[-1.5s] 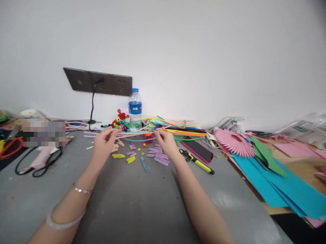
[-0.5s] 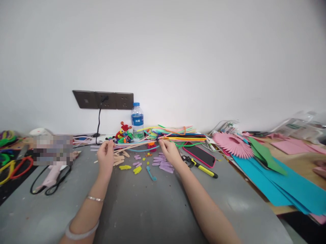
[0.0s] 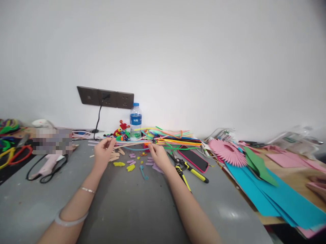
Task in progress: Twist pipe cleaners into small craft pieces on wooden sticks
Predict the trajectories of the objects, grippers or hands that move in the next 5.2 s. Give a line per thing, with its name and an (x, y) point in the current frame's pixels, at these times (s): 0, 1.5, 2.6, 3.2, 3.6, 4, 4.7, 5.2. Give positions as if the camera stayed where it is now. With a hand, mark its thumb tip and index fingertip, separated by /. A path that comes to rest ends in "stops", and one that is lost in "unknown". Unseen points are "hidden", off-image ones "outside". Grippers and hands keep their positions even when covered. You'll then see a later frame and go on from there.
pink hot glue gun: (49, 163) (49, 163) (49, 163) (49, 163) (49, 163) (49, 163) (34, 156) (91, 174)
pale pink pipe cleaner: (132, 143) (135, 142) (134, 142) (122, 147) stops
left hand: (115, 139)/(116, 143) (117, 140)/(117, 144) (104, 136)/(106, 137) (105, 136)/(104, 126) (117, 147)/(109, 127) (49, 138)/(51, 135) (50, 161)/(23, 171) (92, 194)/(74, 204)
right hand: (149, 144)/(151, 153) (156, 140)/(155, 148) (168, 133)/(162, 141) (176, 136)/(176, 124) (170, 142)/(171, 124) (163, 145)/(172, 128) (164, 142)/(168, 128) (101, 236)/(102, 191)

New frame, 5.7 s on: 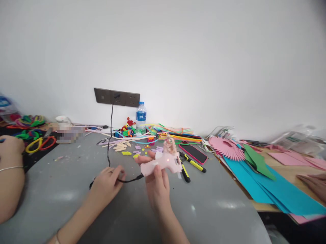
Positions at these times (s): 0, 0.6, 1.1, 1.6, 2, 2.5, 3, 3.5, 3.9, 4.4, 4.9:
pink hot glue gun: (164, 161) (198, 168) (264, 184) (173, 162) (172, 163) (173, 164) (172, 165) (172, 165) (172, 166) (171, 165) (115, 141)
left hand: (124, 175)/(125, 174) (102, 170)/(100, 167) unknown
right hand: (157, 166)/(149, 153) (188, 167)/(185, 150) (265, 186)/(237, 178) (173, 167)/(164, 173) (172, 167)/(163, 171) (172, 175)/(161, 170) (168, 176)/(160, 175) (167, 175)/(159, 168) (168, 175)/(159, 169) (167, 175)/(159, 169) (114, 162)/(109, 147)

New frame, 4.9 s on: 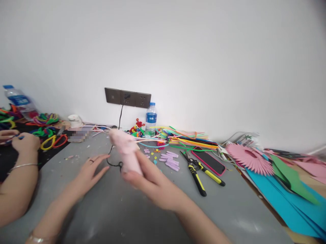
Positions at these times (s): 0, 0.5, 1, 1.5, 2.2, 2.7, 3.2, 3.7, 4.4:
pink hot glue gun: (126, 148) (84, 151) stops
pale pink pipe cleaner: (136, 142) (136, 142) (136, 142) (136, 142) (136, 142) (136, 142) (150, 145) (159, 141) (159, 143)
short wooden stick: hidden hidden hidden hidden hidden hidden (145, 145) (152, 142) (152, 144)
left hand: (107, 168)/(110, 160) (91, 197)/(94, 188) (114, 174)/(117, 168) (102, 163)/(109, 162) (122, 146)/(123, 146) (115, 146)/(115, 149) (148, 145)/(146, 147) (154, 142)/(151, 143) (156, 144)/(153, 145)
right hand: (125, 175)/(119, 154) (85, 164)/(92, 145) (114, 148)/(113, 145) (143, 156)/(138, 153) (147, 152)/(139, 148) (152, 151)/(146, 147) (150, 146)/(148, 145) (157, 141)/(158, 144) (159, 142)/(161, 144)

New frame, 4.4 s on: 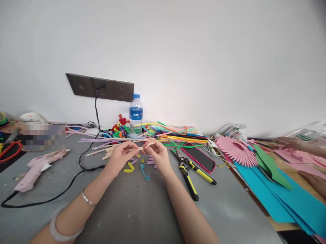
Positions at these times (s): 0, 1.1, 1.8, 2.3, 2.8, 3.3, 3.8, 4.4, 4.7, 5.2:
pale pink pipe cleaner: (145, 146) (152, 144) (155, 144) (146, 132) (158, 138) (142, 140) (165, 136) (164, 139) (158, 132) (153, 134)
short wooden stick: (137, 148) (135, 146) (140, 158) (133, 142) (136, 147) (140, 158) (134, 145) (134, 144) (134, 144) (137, 146)
left hand: (140, 149)/(137, 150) (137, 146)/(135, 148) (143, 154)/(139, 155) (134, 142)/(129, 144) (137, 147)/(135, 147) (145, 155)/(143, 157) (134, 143)/(134, 144) (139, 146)/(136, 147) (140, 147)/(136, 148) (143, 150)/(138, 151)
right hand: (145, 147)/(147, 148) (154, 140)/(155, 143) (162, 137)/(162, 139) (159, 138)/(156, 136) (144, 146)/(145, 147) (142, 150)/(143, 149) (156, 140)/(157, 141) (146, 146)/(146, 143) (148, 146)/(148, 145) (148, 148)/(149, 148)

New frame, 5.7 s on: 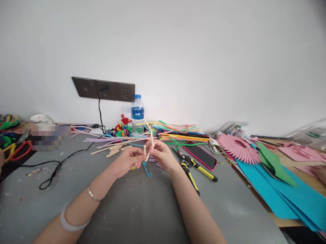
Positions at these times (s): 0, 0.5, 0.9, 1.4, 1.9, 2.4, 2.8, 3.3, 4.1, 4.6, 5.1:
pale pink pipe cleaner: (152, 137) (151, 137) (152, 138) (154, 139) (155, 140) (156, 139) (161, 139) (161, 138) (161, 142) (167, 141) (167, 141)
short wooden stick: (145, 152) (148, 156) (146, 155) (148, 157) (146, 158) (145, 154) (144, 150) (146, 151) (144, 155) (141, 148) (142, 145)
left hand: (148, 156)/(144, 159) (148, 158)/(147, 163) (150, 157)/(148, 163) (152, 162)/(150, 171) (148, 161)/(143, 171) (149, 156)/(148, 162) (147, 151)/(148, 155) (147, 152)/(146, 155) (148, 160)/(146, 165) (148, 152)/(146, 156) (147, 149)/(146, 153)
right hand: (149, 150)/(151, 149) (149, 152)/(151, 150) (147, 149)/(150, 147) (148, 152)/(150, 151) (148, 151)/(150, 151) (147, 151)/(149, 151) (149, 148)/(149, 147) (149, 148)/(151, 148) (150, 162)/(151, 160) (146, 155)/(148, 155) (145, 152)/(146, 154)

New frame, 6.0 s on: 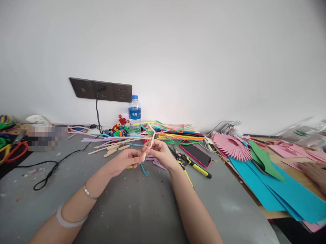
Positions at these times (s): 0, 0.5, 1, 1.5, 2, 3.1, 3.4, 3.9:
pale pink pipe cleaner: (152, 139) (149, 137) (149, 136) (151, 136) (151, 135) (153, 144) (153, 146) (156, 147)
short wooden stick: (144, 157) (142, 153) (141, 150) (142, 148) (141, 148) (139, 152) (138, 153) (139, 162)
left hand: (146, 158)/(140, 164) (142, 154)/(143, 162) (140, 153)/(139, 160) (140, 150)/(142, 150) (141, 152)/(141, 152) (140, 154)/(137, 158) (138, 154)/(136, 159) (144, 154)/(140, 161)
right hand: (145, 152)/(146, 150) (144, 148)/(147, 147) (144, 145)/(146, 145) (145, 146)/(145, 146) (144, 145)/(145, 145) (140, 150)/(143, 149) (139, 150)/(142, 149) (142, 154)/(145, 153)

